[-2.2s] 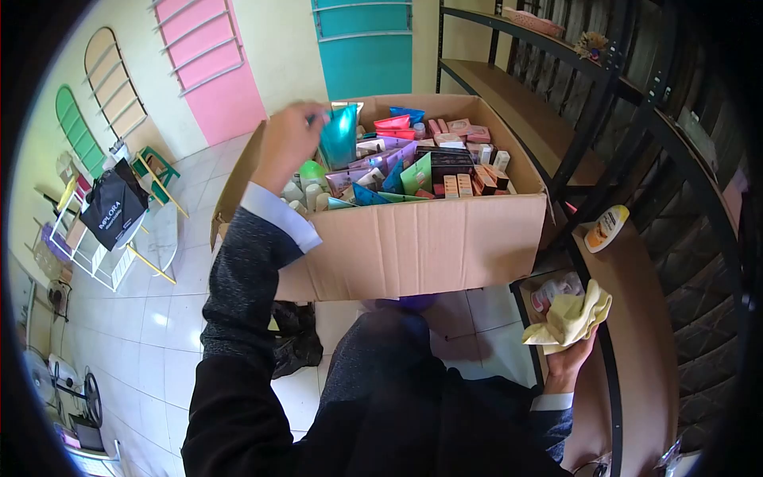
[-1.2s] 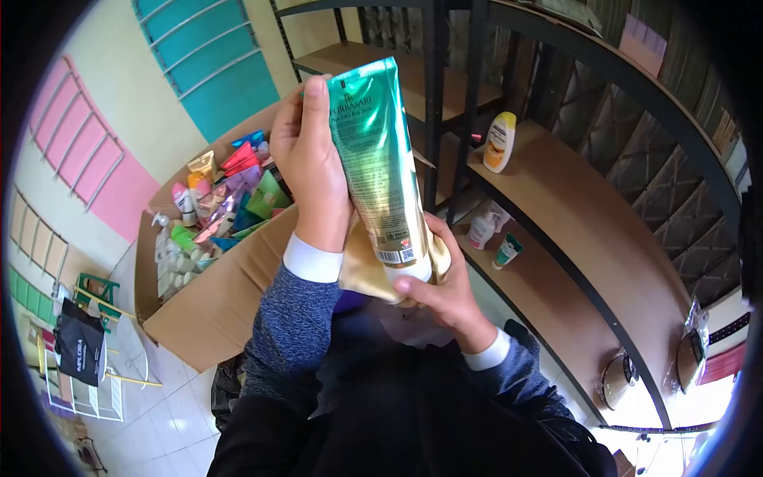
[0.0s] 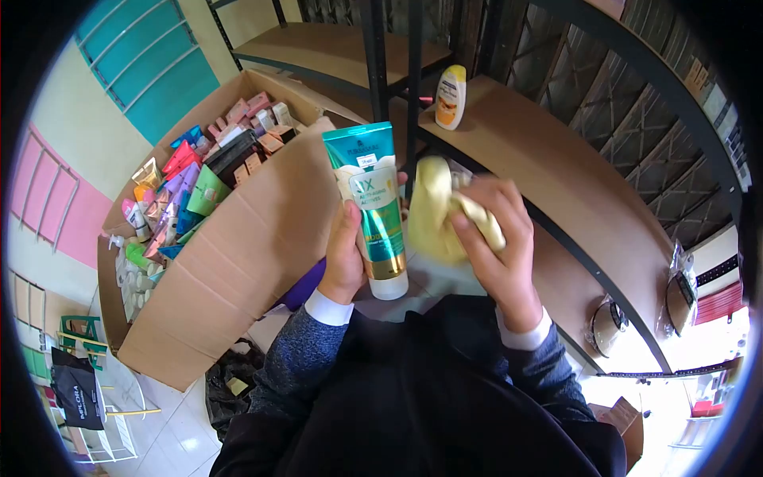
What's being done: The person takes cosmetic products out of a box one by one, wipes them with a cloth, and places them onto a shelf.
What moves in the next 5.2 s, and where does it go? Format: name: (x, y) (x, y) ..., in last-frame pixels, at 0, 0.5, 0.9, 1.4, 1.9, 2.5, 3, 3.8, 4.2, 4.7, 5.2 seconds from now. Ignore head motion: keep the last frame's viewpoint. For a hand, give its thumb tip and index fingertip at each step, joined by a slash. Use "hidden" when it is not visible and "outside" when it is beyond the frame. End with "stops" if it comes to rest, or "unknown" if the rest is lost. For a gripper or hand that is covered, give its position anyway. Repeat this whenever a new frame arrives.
yellow cloth: (444, 212) (457, 260) (428, 278) (406, 291) (386, 310) (395, 303) (455, 243) (454, 232) (452, 228) (232, 135) (388, 266)
green and gold tube: (372, 210) (407, 224) (426, 267) (500, 245) (487, 191) stops
blue and gold tube: (187, 217) (187, 217) (187, 217) (187, 217) (187, 217) (187, 217) (187, 217) (187, 212) (148, 205) (228, 230) (269, 218)
left hand: (342, 200)/(372, 172) (368, 202)/(408, 182) (401, 258)/(416, 257) (373, 263)/(396, 274) (353, 288)/(360, 301) (384, 295)/(372, 296) (391, 267)/(362, 208) (188, 220)/(179, 224) (116, 194)/(119, 187) (146, 115)/(177, 108) (201, 127)/(222, 151)
right hand: (449, 225)/(452, 198) (473, 249)/(479, 231) (416, 269)/(433, 250) (496, 257)/(500, 251) (483, 199)/(488, 196) (500, 230)/(502, 227) (467, 245)/(446, 235) (476, 235)/(458, 213) (467, 233)/(457, 208) (222, 170)/(250, 103) (396, 288)/(381, 244)

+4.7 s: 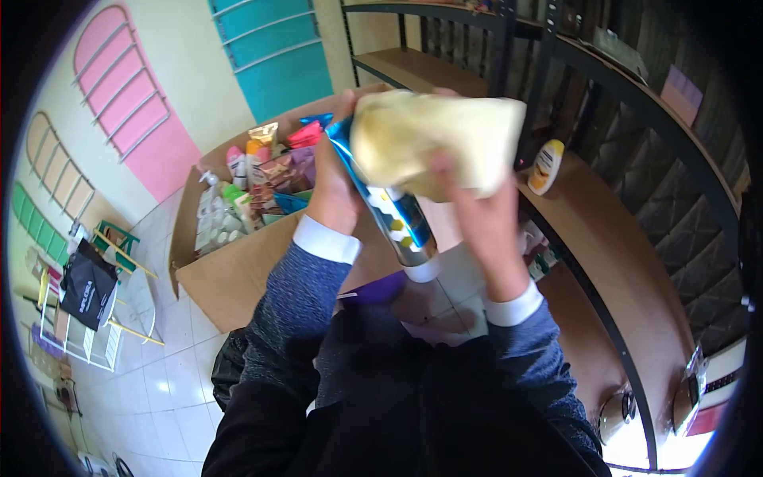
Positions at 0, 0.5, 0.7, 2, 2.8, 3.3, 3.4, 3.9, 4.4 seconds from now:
yellow cloth: (435, 141) (474, 284) (494, 243) (496, 339) (535, 321) (539, 332) (538, 323) (532, 288) (534, 226)
blue and gold tube: (384, 205) (411, 212) (439, 224) (518, 304) (550, 297) stops
blue and gold tube: (290, 203) (290, 203) (290, 203) hidden hidden hidden hidden (290, 203) (275, 142)
left hand: (348, 86)/(379, 97) (384, 119)/(394, 146) (424, 131)/(433, 157) (472, 287)/(494, 297) (436, 302)/(446, 310) (458, 304)/(460, 291) (408, 270)/(410, 256) (275, 206)/(280, 192) (260, 92)/(262, 99)
right hand: (426, 161)/(448, 125) (474, 304)/(475, 265) (482, 278)/(494, 244) (499, 318)/(501, 303) (539, 304)/(548, 302) (550, 316)/(541, 318) (558, 302)/(544, 302) (564, 269)/(541, 258) (571, 220)/(548, 201)

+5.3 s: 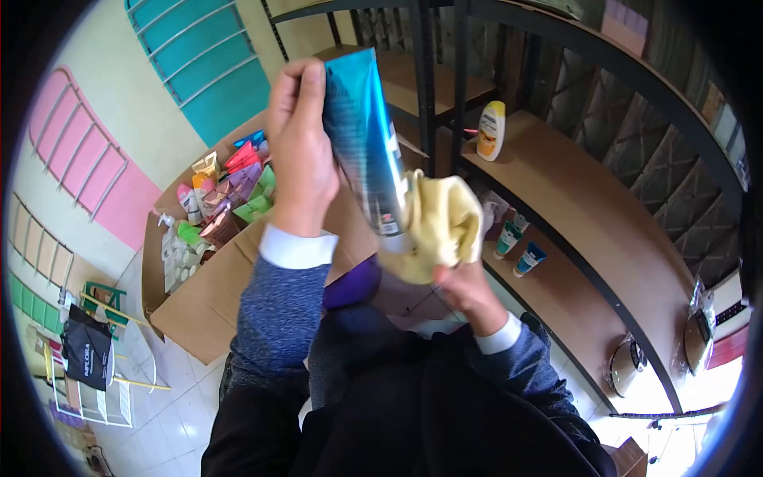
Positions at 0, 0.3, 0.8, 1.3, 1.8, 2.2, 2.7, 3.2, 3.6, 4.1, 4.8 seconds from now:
yellow cloth: (436, 224) (444, 234) (404, 189) (466, 301) (504, 311) (552, 308) (539, 285) (552, 300) (537, 312) (501, 263) (510, 164)
blue and gold tube: (367, 145) (395, 147) (396, 182) (423, 202) (538, 230) (559, 264) (540, 241) stops
blue and gold tube: (249, 140) (249, 140) (249, 140) (249, 140) (249, 140) (249, 140) (249, 140) (249, 140) (249, 140) (249, 140) (212, 89)
left hand: (304, 67)/(321, 67) (387, 136)/(385, 121) (390, 200)/(403, 180) (390, 197)/(432, 192) (504, 257)/(507, 252) (449, 312)/(453, 297) (415, 317)/(411, 309) (418, 310)/(417, 291) (199, 224)/(194, 213) (231, 139)/(231, 134) (187, 64)/(185, 67)
right hand: (432, 272)/(432, 204) (409, 255)/(445, 213) (412, 230)/(405, 186) (476, 318)/(467, 291) (503, 291)/(501, 284) (548, 292)/(553, 287) (538, 260)/(543, 255) (556, 288)/(556, 284) (540, 292)/(544, 293) (519, 238)/(521, 237) (561, 163)/(555, 141)

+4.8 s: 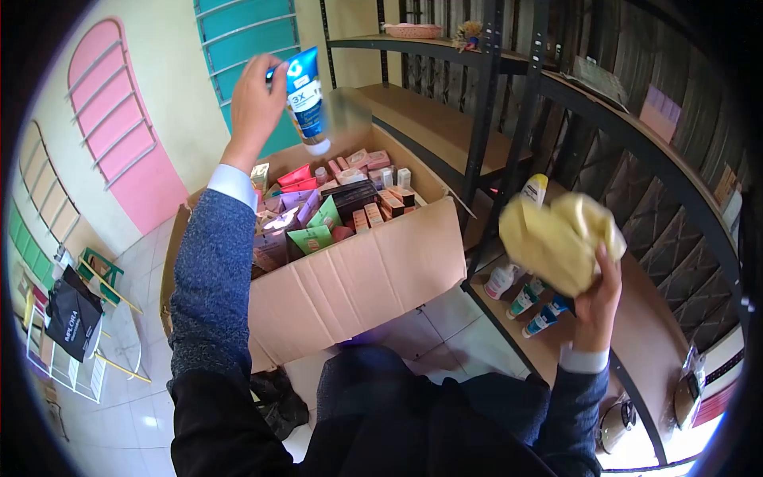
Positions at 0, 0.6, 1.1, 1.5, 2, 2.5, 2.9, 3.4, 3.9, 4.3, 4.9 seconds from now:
yellow cloth: (560, 241) (459, 278) (536, 207) (557, 213) (538, 224) (510, 292) (488, 259) (524, 296) (533, 277) (524, 268) (526, 274)
blue and gold tube: (305, 101) (459, 177) (500, 206) (511, 213) (502, 221) (482, 262) (467, 257) (475, 255) (473, 261) (490, 274) (487, 276)
left hand: (285, 65)/(280, 67) (449, 105)/(439, 110) (490, 130)/(479, 135) (501, 136)/(491, 143) (492, 158)/(484, 163) (473, 237)/(489, 235) (461, 251)/(485, 245) (454, 240)/(481, 234) (451, 236)/(482, 233) (466, 253)/(496, 245) (464, 259)/(490, 249)
right hand: (603, 245)/(598, 225) (472, 307)/(456, 280) (537, 243)/(530, 207) (554, 247)/(550, 214) (534, 253)/(528, 223) (488, 296)/(493, 263) (491, 289)/(486, 252) (528, 326)/(523, 287) (536, 299)/(535, 260) (524, 291)/(523, 253) (524, 293)/(521, 261)

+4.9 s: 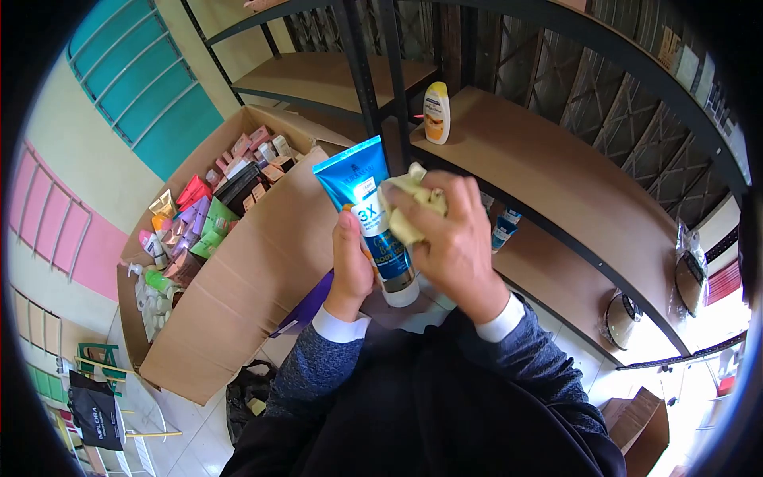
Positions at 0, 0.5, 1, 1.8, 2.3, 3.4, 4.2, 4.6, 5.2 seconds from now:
yellow cloth: (411, 203) (439, 154) (416, 155) (440, 247) (489, 285) hidden (499, 270) (461, 222) (454, 233)
blue and gold tube: (372, 219) (377, 230) (389, 247) (390, 200) (484, 246) (534, 196) hidden hidden hidden
left hand: (328, 214)/(370, 187) (363, 222)/(386, 199) (410, 264)/(410, 222) (423, 217)/(398, 199) (479, 271)/(469, 230) (430, 320)/(426, 299) (327, 283)/(327, 269) (160, 205)/(160, 205) (142, 213)/(145, 207)
right hand: (421, 225)/(394, 192) (456, 185)/(427, 134) (431, 176)/(400, 155) (412, 266)/(427, 222) (477, 268)/(477, 260) (532, 207)/(536, 209) (496, 259)/(498, 251) (469, 207)/(467, 190) (470, 217)/(463, 197)

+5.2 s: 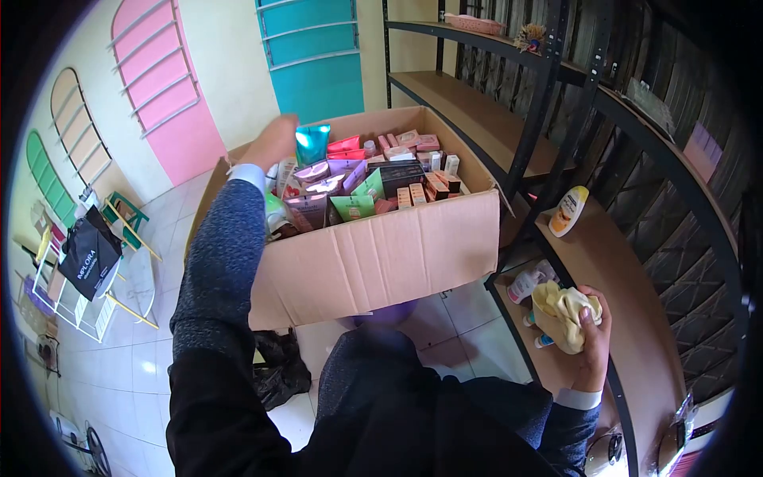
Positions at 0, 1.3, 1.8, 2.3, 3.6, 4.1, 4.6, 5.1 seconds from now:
yellow cloth: (563, 314) (520, 296) (509, 359) (542, 352) (529, 351) (500, 353) (497, 365) (471, 371)
teal and gold tube: (311, 145) (499, 313) (506, 308) (518, 294) (500, 325) (495, 362) (516, 375) hidden
left hand: (290, 131)/(295, 128) (493, 295)/(507, 301) (497, 288)/(517, 301) (514, 271)/(532, 283) (496, 300)/(509, 309) (506, 360)/(500, 359) (507, 361)/(499, 368) (476, 351)/(472, 366)
right hand: (583, 308)/(580, 291) (514, 318)/(519, 288) (508, 378)/(508, 349) (534, 367)/(545, 343) (544, 342)/(533, 339) (520, 349)/(521, 345) (538, 366)/(538, 360) (603, 333)/(610, 330)

